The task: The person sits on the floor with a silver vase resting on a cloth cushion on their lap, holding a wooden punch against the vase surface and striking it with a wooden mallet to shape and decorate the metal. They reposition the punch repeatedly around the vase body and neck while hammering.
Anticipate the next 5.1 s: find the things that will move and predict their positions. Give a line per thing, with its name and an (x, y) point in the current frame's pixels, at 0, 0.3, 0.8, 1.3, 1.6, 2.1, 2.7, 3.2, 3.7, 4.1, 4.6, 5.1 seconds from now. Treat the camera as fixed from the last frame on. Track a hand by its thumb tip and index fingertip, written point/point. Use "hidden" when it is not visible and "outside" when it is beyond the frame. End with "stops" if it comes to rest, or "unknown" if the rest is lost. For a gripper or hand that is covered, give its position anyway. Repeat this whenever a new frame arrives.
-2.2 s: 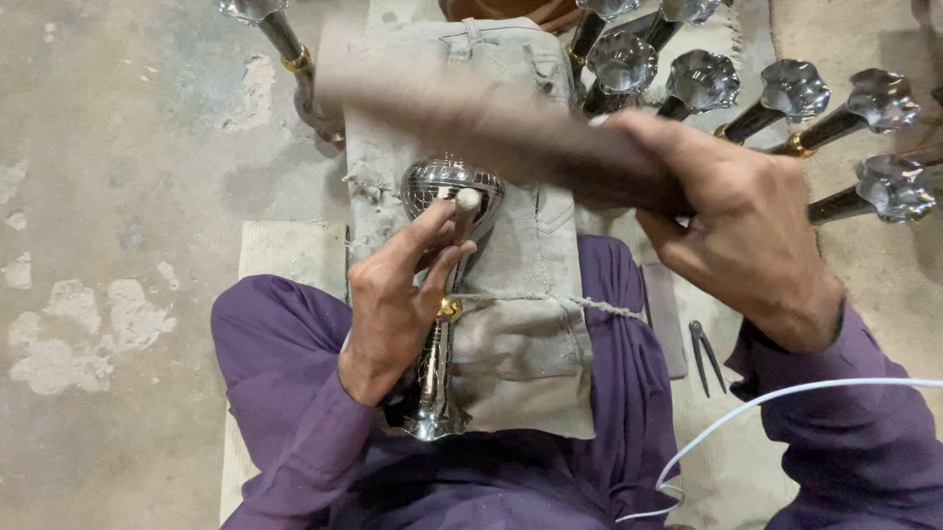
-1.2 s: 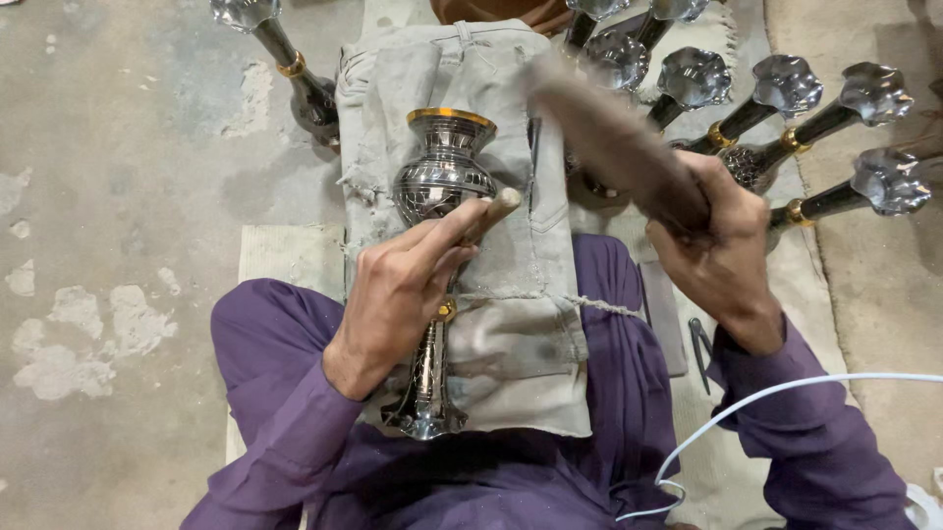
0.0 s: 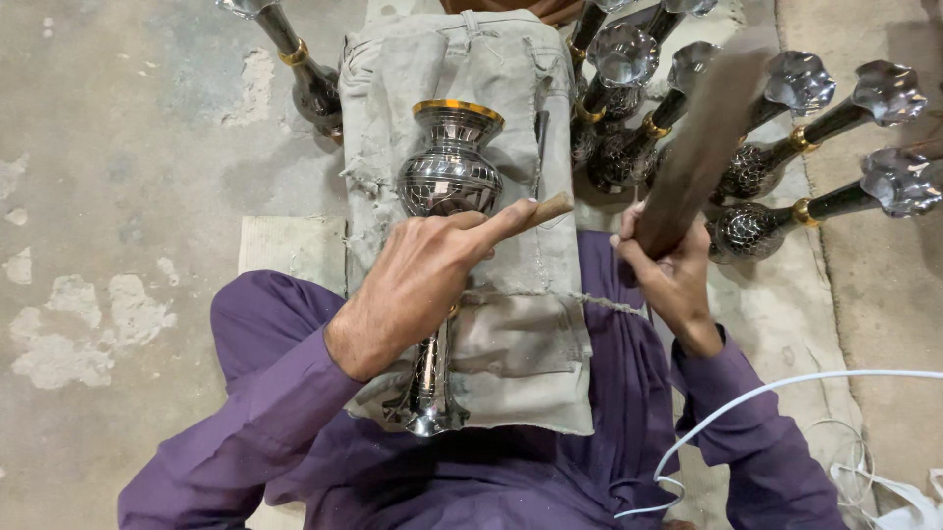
flat wooden mallet: (701, 147) (699, 170) (685, 190) (674, 220) (695, 164) (683, 35) (524, 78) (570, 66) (636, 94) (643, 164) (655, 159) (645, 93)
wooden punch: (533, 216) (537, 221) (539, 231) (367, 130) (440, 122) (455, 132) (467, 139) (498, 126) (538, 144) (557, 173) (502, 114) (513, 127)
left hand: (467, 251)/(535, 190) (474, 267)/(536, 197) (467, 258)/(544, 214) (413, 182)/(342, 101) (469, 174)/(434, 102) (474, 171)/(439, 108) (484, 175)/(452, 114) (492, 179)/(488, 107) (502, 193)/(540, 120) (504, 198)/(563, 151) (484, 174)/(504, 91) (486, 178)/(507, 100)
right hand: (619, 242)/(636, 213) (606, 248)/(616, 224) (597, 258)/(603, 239) (608, 278)/(619, 273) (665, 252)/(692, 198) (709, 133)/(760, 17) (687, 96)/outside (705, 133)/(698, 33) (693, 190)/(723, 109) (660, 249)/(699, 190) (661, 252)/(685, 188) (752, 165)/(754, 65)

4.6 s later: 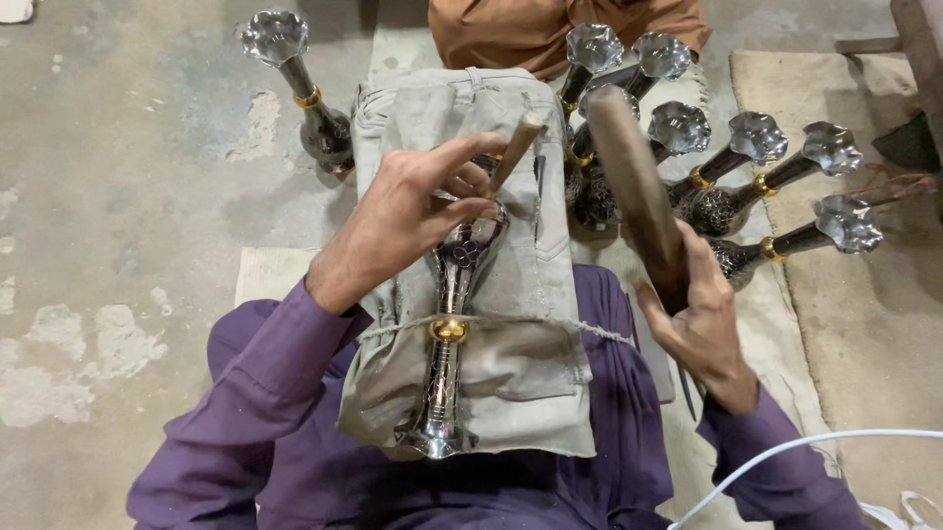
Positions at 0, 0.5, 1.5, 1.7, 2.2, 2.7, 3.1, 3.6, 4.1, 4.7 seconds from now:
flat wooden mallet: (641, 199) (634, 141) (603, 63) (509, 79) (522, 66) (708, 103) (681, 212) (645, 207) (662, 153) (755, 108)
wooden punch: (511, 156) (520, 167) (489, 176) (475, 176) (480, 181) (537, 190) (555, 231) (528, 186) (506, 159) (534, 175)
left hand: (493, 209)/(514, 136) (493, 212)/(516, 144) (488, 215)/(473, 156) (483, 214)/(461, 158) (485, 220)/(465, 161) (502, 233)/(533, 169) (506, 239)/(553, 218) (496, 226)/(532, 167) (487, 198)/(506, 141) (505, 219)/(537, 161)
right hand: (649, 282)/(669, 224) (728, 205)/(727, 122) (703, 146)/(680, 34) (670, 150)/(612, 30) (656, 151)/(634, 55) (675, 207)/(697, 160) (654, 255)/(675, 232) (651, 270)/(666, 236) (637, 273)/(664, 211) (709, 230)/(747, 146)

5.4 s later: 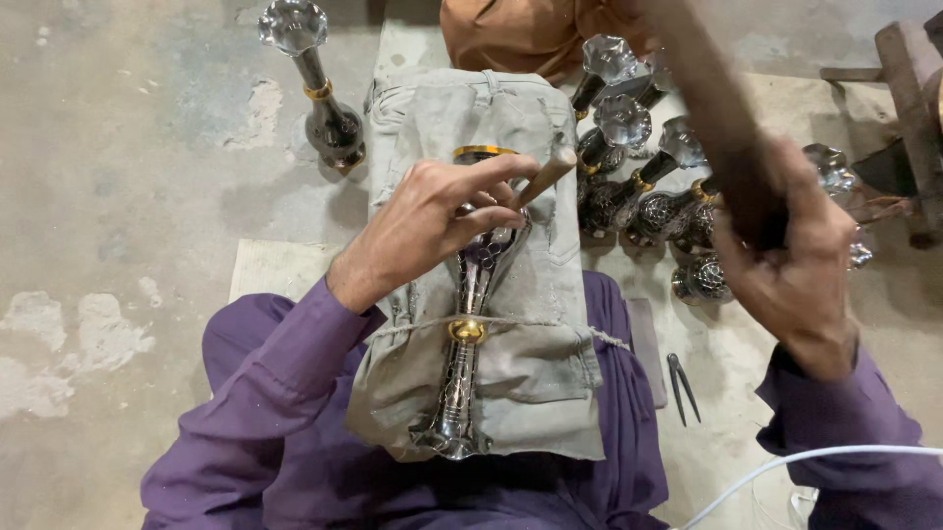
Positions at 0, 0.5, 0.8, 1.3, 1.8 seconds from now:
flat wooden mallet: (718, 110) (642, 141) (626, 82) (522, 93) (599, 156)
wooden punch: (544, 178) (538, 181) (510, 171) (474, 191) (499, 193)
left hand: (518, 222)/(540, 163) (518, 220)/(535, 161) (505, 215)/(503, 158) (491, 221)/(472, 175) (502, 222)/(490, 170)
right hand: (724, 207)/(752, 127) (740, 193)/(727, 95) (720, 168)/(710, 59) (674, 174)/(620, 54) (733, 191)/(696, 95)

